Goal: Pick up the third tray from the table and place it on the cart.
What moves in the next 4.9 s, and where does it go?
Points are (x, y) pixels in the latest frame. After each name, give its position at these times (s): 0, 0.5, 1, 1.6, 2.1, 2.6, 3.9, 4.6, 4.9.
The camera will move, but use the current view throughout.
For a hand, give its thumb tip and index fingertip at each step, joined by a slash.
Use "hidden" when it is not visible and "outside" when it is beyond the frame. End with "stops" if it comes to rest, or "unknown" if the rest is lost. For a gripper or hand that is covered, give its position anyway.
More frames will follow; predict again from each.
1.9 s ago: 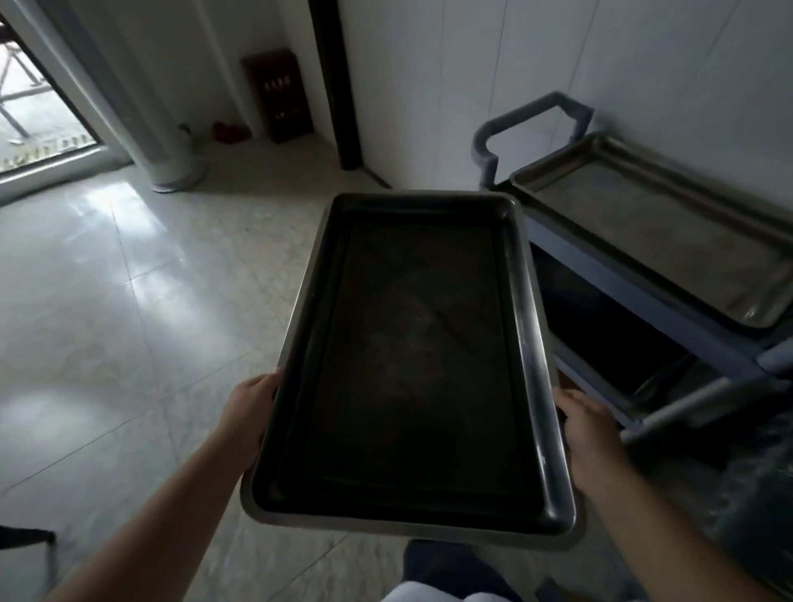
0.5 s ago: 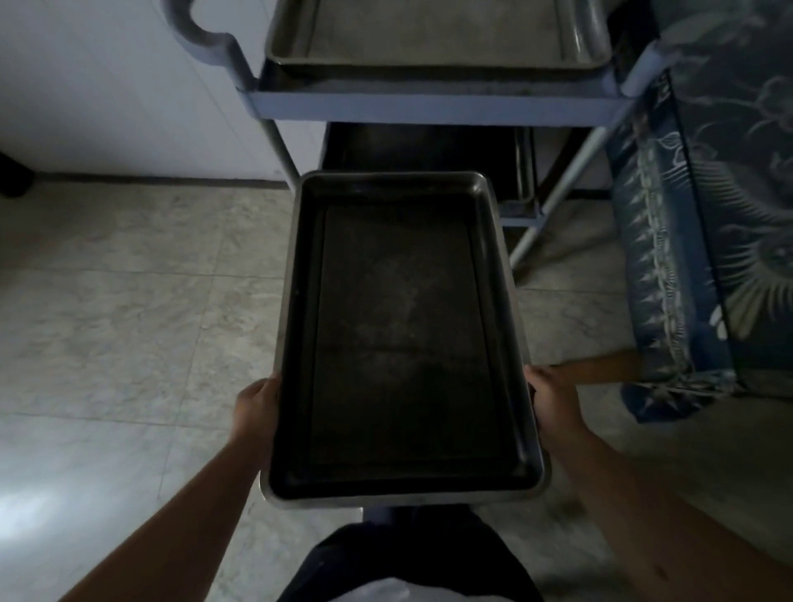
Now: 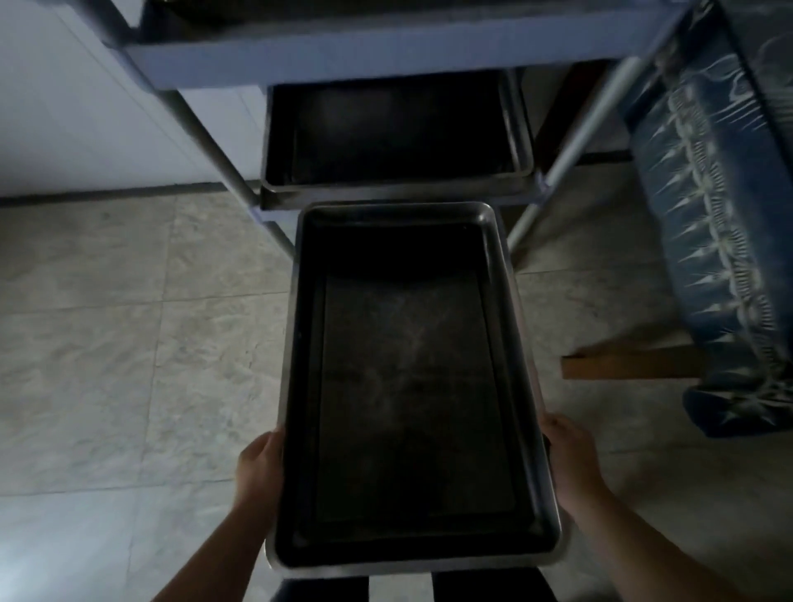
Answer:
dark metal tray: (406, 379) (394, 328) (402, 295) (395, 276) (388, 264) (388, 262) (390, 239) (388, 219) (389, 220)
left hand: (283, 427)/(298, 453) (323, 360)/(331, 377) (340, 309)/(346, 320) (342, 290)/(349, 297) (337, 279)/(341, 282) (342, 280)/(352, 283) (387, 263)/(389, 264) (380, 268)/(371, 241) (387, 275)/(372, 245)
right hand: (536, 422)/(529, 437) (484, 355)/(482, 366) (469, 295)/(467, 305) (464, 274)/(461, 281) (456, 255)/(456, 266) (439, 308)/(450, 305) (438, 283)/(434, 270) (462, 250)/(456, 242) (458, 266)/(451, 237)

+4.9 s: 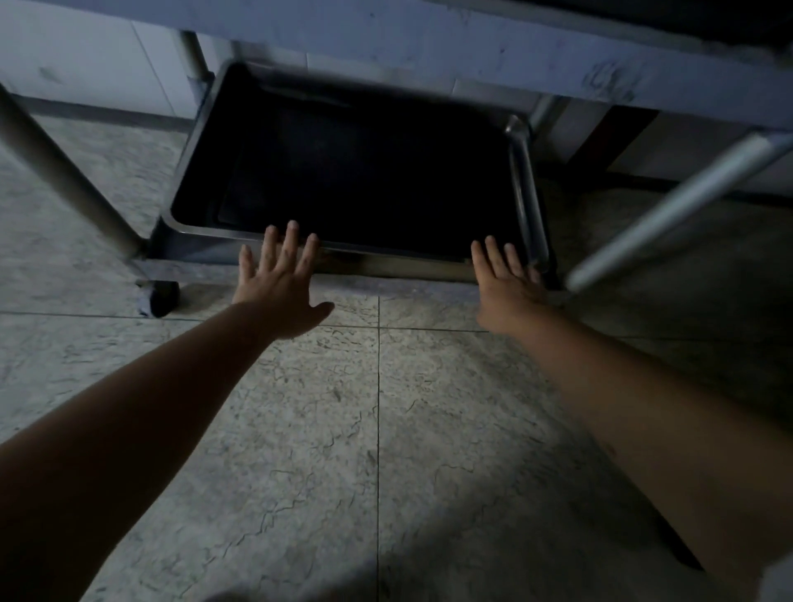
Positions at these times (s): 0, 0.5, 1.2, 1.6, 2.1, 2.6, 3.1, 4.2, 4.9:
dark metal tray: (359, 168) (398, 173) stops
left hand: (336, 303)/(312, 231) (368, 360)/(335, 280) unknown
right hand: (484, 303)/(478, 243) (411, 382)/(452, 308) unknown

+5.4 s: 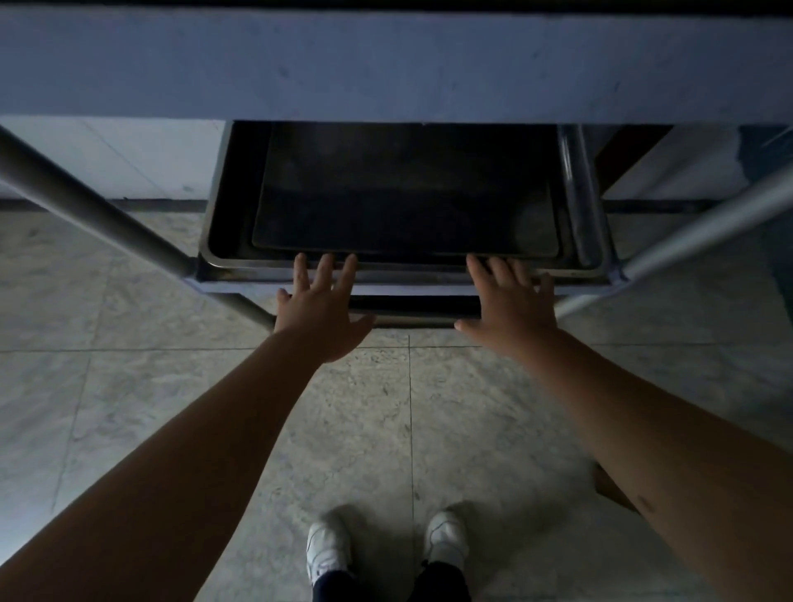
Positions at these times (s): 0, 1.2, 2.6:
dark metal tray: (409, 309) (409, 309) (399, 279)
left hand: (376, 314)/(350, 252) (361, 398)/(350, 346) (361, 356)/(358, 319)
right hand: (454, 320)/(473, 252) (414, 404)/(442, 341) (431, 364)/(438, 319)

